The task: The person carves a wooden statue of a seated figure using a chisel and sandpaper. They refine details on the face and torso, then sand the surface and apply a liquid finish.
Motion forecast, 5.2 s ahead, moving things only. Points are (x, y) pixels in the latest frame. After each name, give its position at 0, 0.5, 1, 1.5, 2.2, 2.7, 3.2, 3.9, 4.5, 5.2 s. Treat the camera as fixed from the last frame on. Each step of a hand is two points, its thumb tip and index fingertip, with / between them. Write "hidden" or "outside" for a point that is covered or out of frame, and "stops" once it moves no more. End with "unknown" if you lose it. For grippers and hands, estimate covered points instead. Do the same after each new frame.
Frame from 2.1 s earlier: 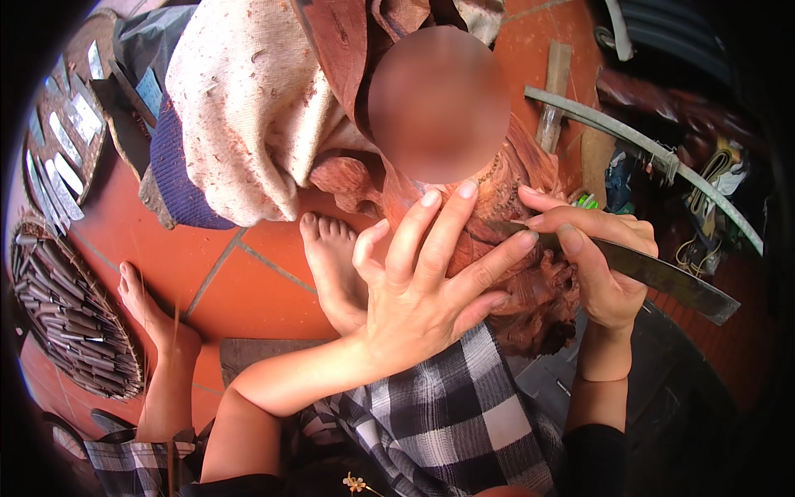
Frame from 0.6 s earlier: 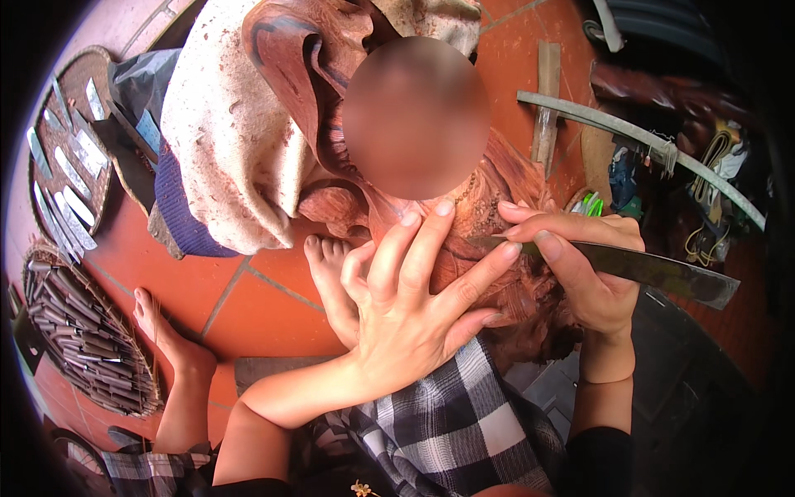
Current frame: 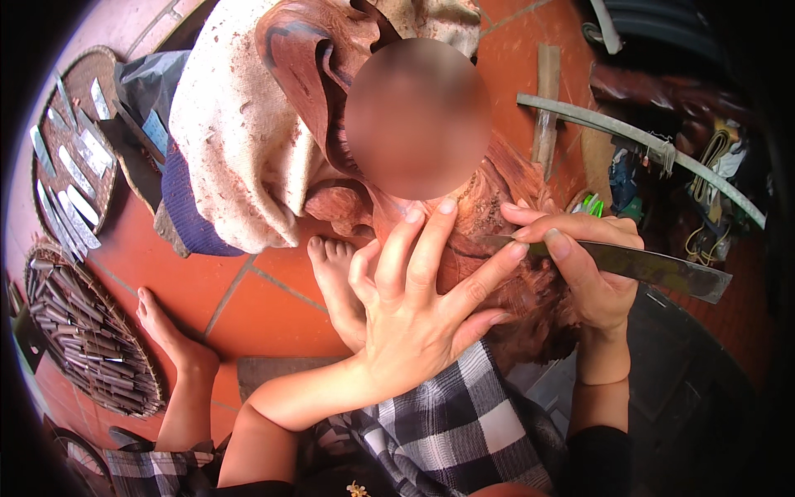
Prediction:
flat steel carving chisel: (609, 258) (606, 250) (613, 254) (617, 259) (618, 257) (621, 251) (621, 258) (619, 247) (621, 205) (578, 157)
carved wooden statue: (453, 209) (453, 209) (457, 205) (457, 208) (456, 212) (457, 211) (457, 209) (460, 213) (457, 213) (467, 244)
right hand: (545, 233)/(524, 225) (542, 227)/(523, 221) (547, 229)/(529, 220) (529, 243)/(519, 225) (533, 238)/(524, 224) (533, 241)/(525, 231) (530, 248)/(521, 233) (527, 248)/(517, 234) (550, 251)/(540, 214) unknown

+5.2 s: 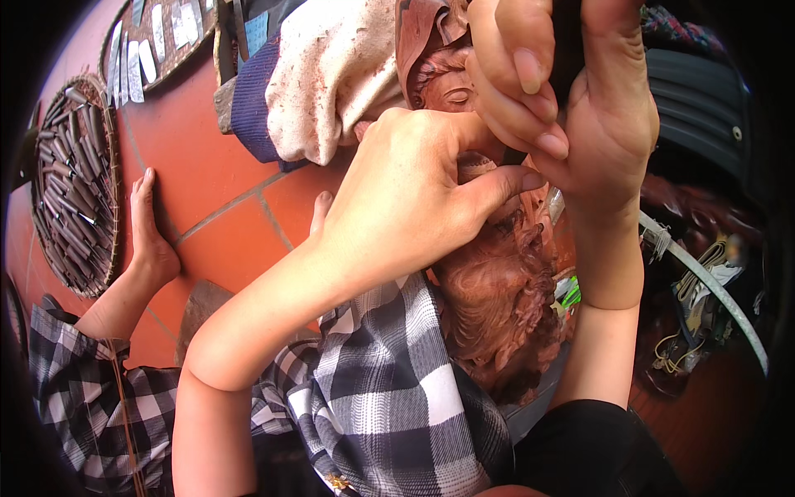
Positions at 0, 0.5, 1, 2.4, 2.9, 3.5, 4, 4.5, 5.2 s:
flat steel carving chisel: (565, 56) (527, 93) (517, 104) (544, 100) (539, 89) (628, 161) (632, 201) (604, 233) (595, 229)
carved wooden statue: (478, 199) (473, 206) (471, 208) (472, 220) (471, 210) (485, 197) (472, 189) stops
left hand: (507, 184)/(497, 165) (497, 201)/(491, 157) (494, 211)/(484, 171) (487, 194)/(483, 152) (488, 182)/(495, 134) (524, 165)/(524, 140) (420, 272)/(437, 245) (463, 317)/(499, 236) (442, 300)/(471, 272)
right hand: outside/(528, 95) outside/(500, 128) (576, 7)/(496, 143) (606, 29)/(517, 112) (614, 21)/(515, 99) (753, 156)/(702, 163) (691, 212)/(658, 181) (550, 236)/(551, 214) (533, 236)/(528, 222)

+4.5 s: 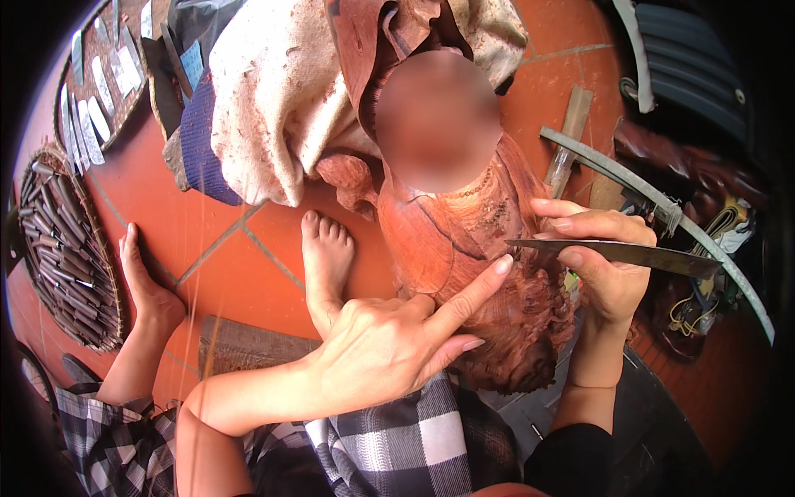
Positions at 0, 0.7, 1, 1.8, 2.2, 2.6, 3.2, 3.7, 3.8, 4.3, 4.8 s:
flat steel carving chisel: (615, 252) (604, 250) (607, 240) (612, 228) (612, 236) (615, 240) (619, 270) (621, 276) (623, 260) (627, 270) (626, 267)
left hand: (464, 344)/(495, 262) (438, 338)/(466, 310) (429, 314)/(456, 291) (440, 318)/(501, 256) (451, 312)/(516, 248) (457, 306)/(517, 246) (471, 299)/(502, 257) (478, 312)/(516, 255) (482, 313)/(522, 248) (478, 313)/(510, 257) (479, 309)/(497, 258)
right hand: (553, 256)/(553, 232) (533, 258)/(527, 243) (533, 248)/(528, 234) (539, 239)/(534, 225) (542, 239)/(534, 229) (541, 235)/(537, 223) (538, 261)/(537, 241) (540, 261)/(538, 239) (540, 259)/(541, 238) (530, 256)/(537, 239) (528, 248)/(531, 239)

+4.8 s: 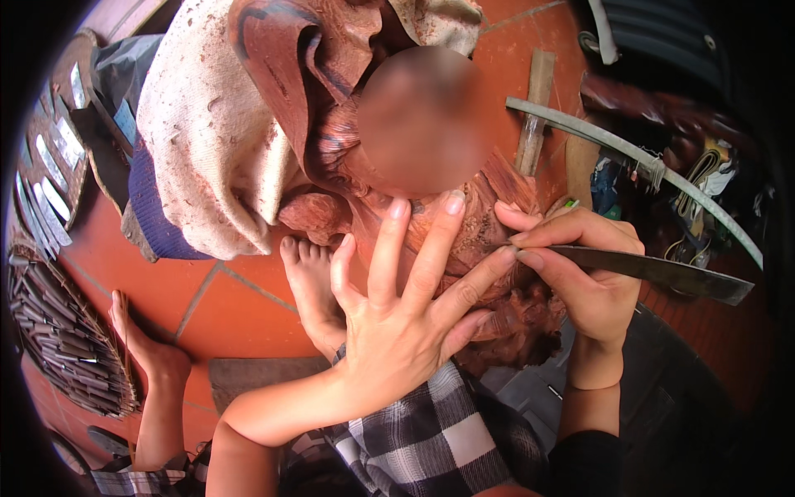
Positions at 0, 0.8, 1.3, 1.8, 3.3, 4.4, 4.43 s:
flat steel carving chisel: (627, 265) (633, 285) (629, 269) (630, 293) (619, 276) stops

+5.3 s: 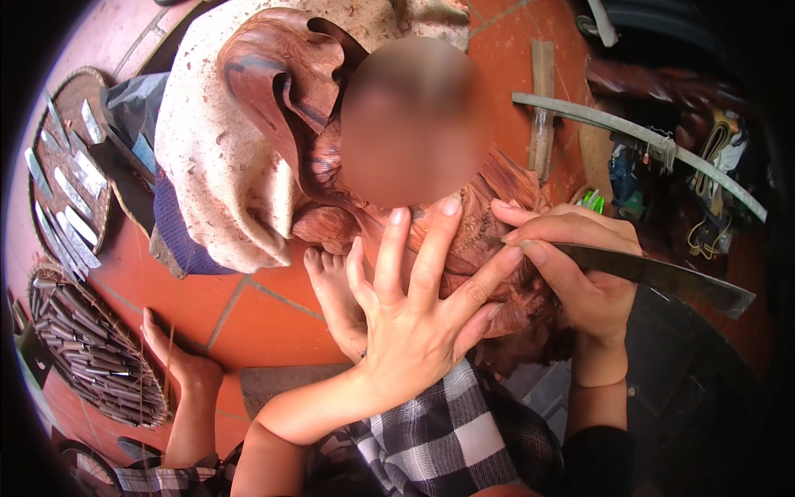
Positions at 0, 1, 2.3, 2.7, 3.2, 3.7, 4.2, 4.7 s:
flat steel carving chisel: (625, 266) (627, 256) (629, 262) (615, 273) (626, 273) (622, 249) (624, 216) (619, 236)
left hand: (488, 307)/(500, 257) (488, 305)/(498, 254) (489, 307)/(503, 258) (479, 316)/(495, 272) (484, 309)/(498, 266) (487, 305)/(501, 258) (483, 307)/(497, 259) (487, 321)/(522, 262)
right hand: (525, 245)/(518, 235) (525, 244)/(517, 231) (529, 251)/(520, 241) (524, 263)/(520, 252) (525, 260)/(519, 246) (530, 254)/(522, 238) (521, 243)/(516, 229) (529, 261)/(520, 245)

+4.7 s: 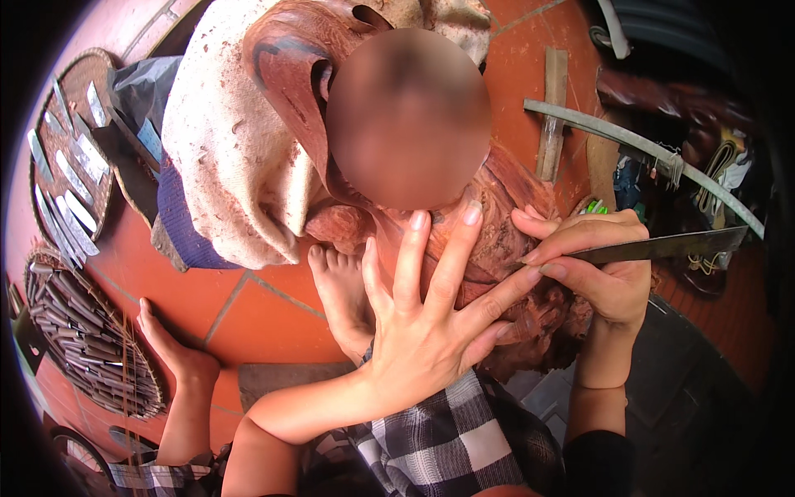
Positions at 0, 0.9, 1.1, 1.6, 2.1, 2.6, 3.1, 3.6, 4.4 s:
flat steel carving chisel: (631, 251) (616, 281) (605, 279) (607, 280) (615, 279) (613, 274) (615, 272) (619, 273) (627, 299)
left hand: (494, 327)/(534, 271) (506, 325)/(524, 279) (498, 327)/(514, 280) (499, 324)/(518, 273) (497, 327)/(518, 274) (494, 320)/(516, 270) (495, 323)/(520, 271) (494, 325)/(519, 271) (493, 319)/(511, 277)
right hand: (543, 271)/(535, 255) (567, 278)/(541, 257) (553, 274)/(530, 259) (558, 261)/(536, 251) (563, 255)/(538, 248) (560, 251)/(536, 242) (560, 254)/(537, 244) (561, 254)/(538, 244) (547, 286)/(537, 265)

